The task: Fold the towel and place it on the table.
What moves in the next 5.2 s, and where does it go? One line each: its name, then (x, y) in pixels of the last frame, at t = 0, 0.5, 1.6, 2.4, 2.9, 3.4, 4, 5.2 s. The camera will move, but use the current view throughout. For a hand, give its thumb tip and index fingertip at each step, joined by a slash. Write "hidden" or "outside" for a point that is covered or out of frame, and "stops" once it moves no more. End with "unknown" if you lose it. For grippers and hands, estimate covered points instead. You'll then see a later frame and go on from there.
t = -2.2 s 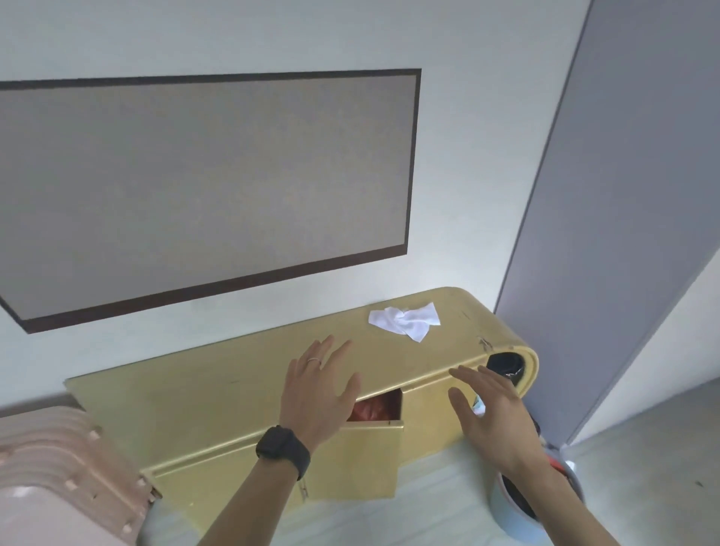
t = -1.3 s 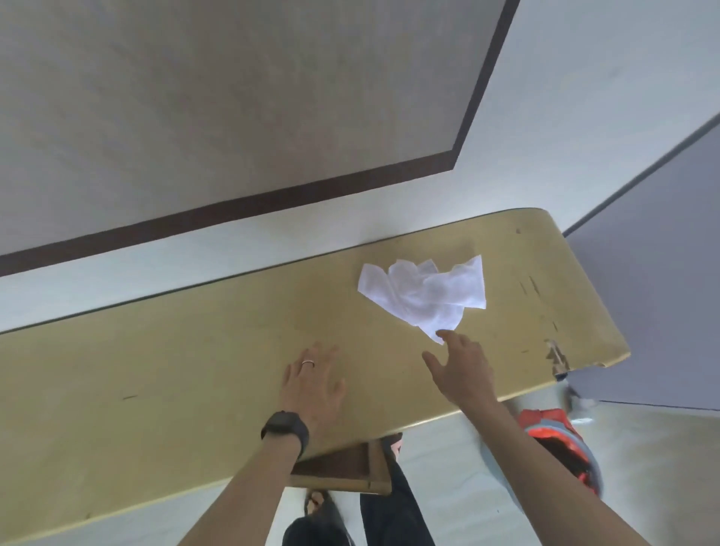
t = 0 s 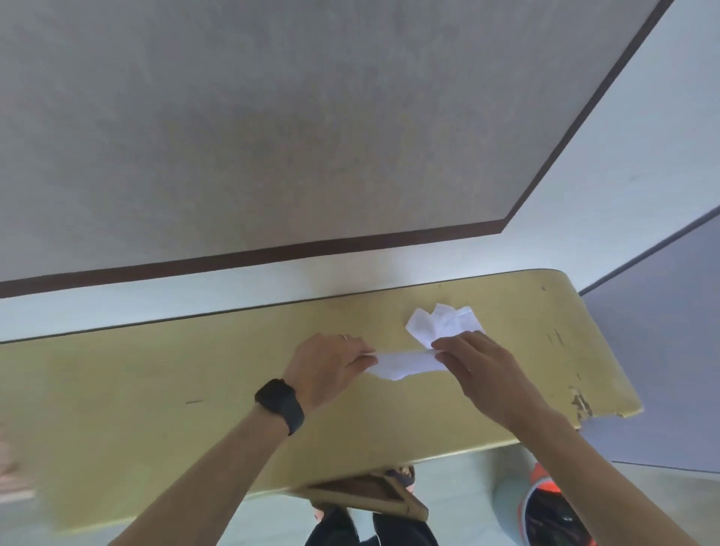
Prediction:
small white towel: (403, 364) (318, 356) (314, 425) (316, 414) (317, 415) (316, 382) (314, 381) (312, 399)
left hand: (370, 351)/(373, 345) (246, 331)/(250, 329) (262, 445)/(264, 441) (261, 387)/(263, 385) (261, 387)/(260, 388) (272, 421)/(272, 431) (302, 476)/(297, 440) (286, 376)/(287, 372)
right hand: (444, 357)/(437, 351) (380, 313)/(377, 312) (368, 433)/(366, 434) (362, 380)/(358, 377) (361, 374)/(364, 373) (311, 332)/(302, 324) (327, 465)/(334, 430) (331, 369)/(331, 369)

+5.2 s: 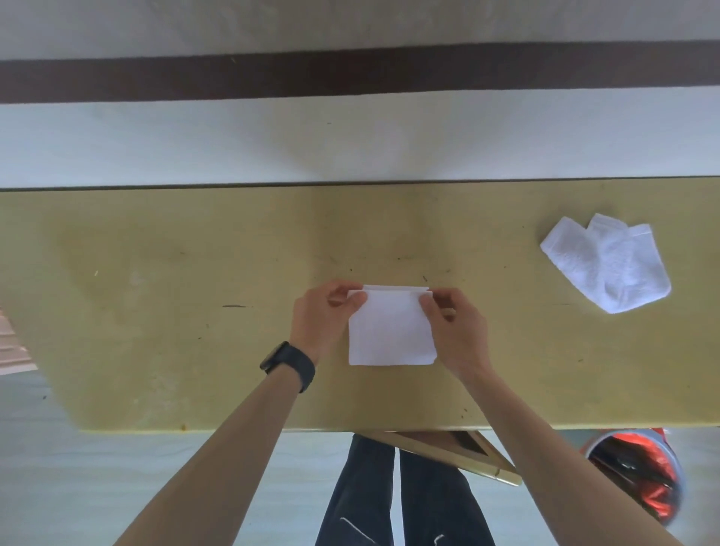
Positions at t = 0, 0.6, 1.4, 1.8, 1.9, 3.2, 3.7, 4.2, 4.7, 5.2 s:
small white towel: (391, 326) (389, 323) (387, 328) (429, 298) (423, 322) hidden hidden hidden hidden hidden
left hand: (362, 294)/(361, 287) (366, 285)/(361, 278) (370, 314)/(351, 302) (379, 307)/(359, 297) (368, 307)/(348, 295) unknown
right hand: (429, 294)/(427, 293) (431, 292)/(433, 294) (418, 300)/(419, 300) (485, 297)/(476, 278) (504, 305)/(500, 285) unknown

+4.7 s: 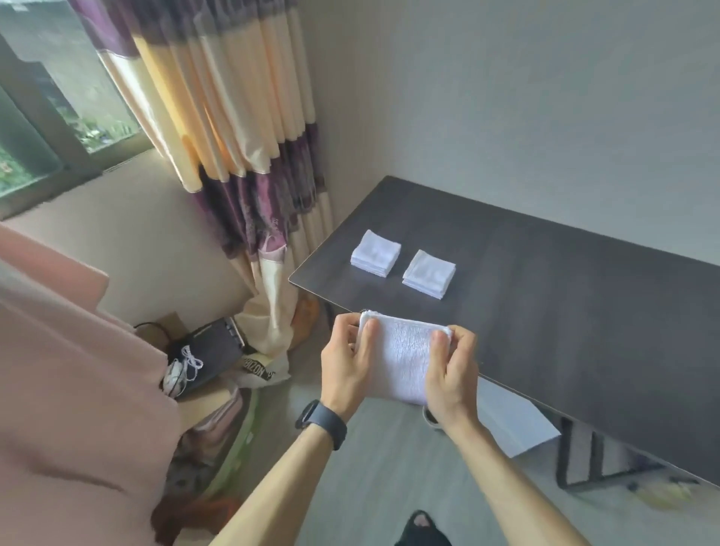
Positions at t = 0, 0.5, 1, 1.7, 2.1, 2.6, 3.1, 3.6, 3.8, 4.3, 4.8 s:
small white towel: (401, 358) (418, 286) (429, 264) (429, 269) (429, 269) (428, 272) (428, 272) hidden hidden hidden hidden
left hand: (372, 320)/(371, 327) (404, 259)/(401, 268) (420, 243)/(419, 250) (421, 249)/(414, 253) (427, 265)/(427, 253) (427, 272)/(427, 255) (543, 326)/(568, 309) unknown
right hand: (439, 333)/(439, 339) (445, 273)/(443, 280) (454, 254)/(453, 262) (452, 261)/(455, 269) (437, 271)/(449, 266) (439, 272)/(453, 261) (596, 387)/(612, 386) unknown

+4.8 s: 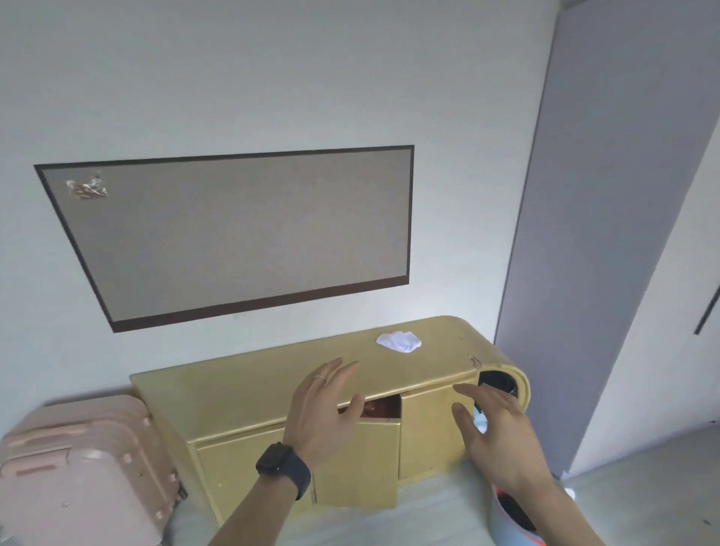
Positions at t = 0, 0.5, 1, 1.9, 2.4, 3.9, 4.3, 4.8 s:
small white towel: (399, 341) (399, 341) (399, 341) (394, 329) (391, 293) (354, 370) (352, 360) (350, 365)
left hand: (358, 393)/(358, 360) (370, 329)/(368, 315) (377, 341)/(373, 335) (373, 353)/(366, 345) (392, 295)/(392, 298) (335, 394)/(335, 391) (329, 365)/(329, 365) (320, 358)/(320, 359)
right hand: (456, 410)/(453, 390) (422, 331)/(419, 323) (415, 329)/(414, 329) (403, 321)/(403, 321) (397, 288)/(392, 287) (391, 376)/(389, 379) (379, 356)/(379, 357) (374, 350)/(371, 351)

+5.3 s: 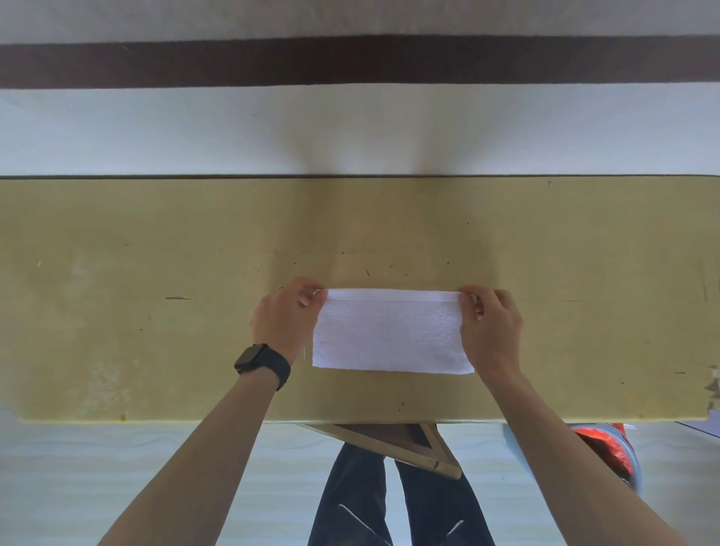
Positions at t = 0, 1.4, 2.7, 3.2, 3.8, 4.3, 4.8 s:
small white towel: (393, 331) (384, 284) (386, 317) (387, 313) (390, 312) (386, 282) hidden
left hand: (321, 288)/(323, 289) (359, 375)/(361, 338) (359, 286)/(358, 292) (360, 273)/(355, 285) (366, 287)/(340, 289) (362, 266)/(352, 263) unknown
right hand: (470, 298)/(463, 292) (411, 389)/(419, 347) (426, 289)/(422, 302) (426, 276)/(426, 291) (415, 296)/(436, 295) (417, 273)/(421, 281) unknown

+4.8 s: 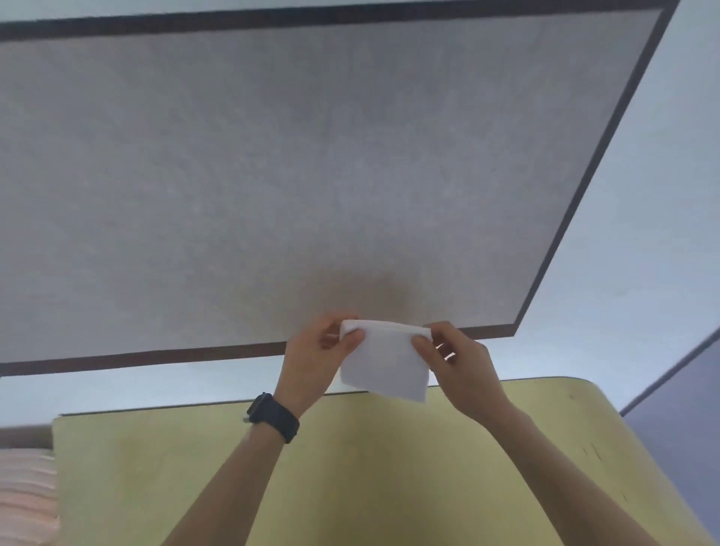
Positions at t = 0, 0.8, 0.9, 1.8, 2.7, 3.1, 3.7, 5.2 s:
small white towel: (385, 359) outside hidden hidden hidden hidden hidden hidden
left hand: (359, 333)/(358, 321) outside unknown
right hand: (418, 339)/(419, 345) outside unknown

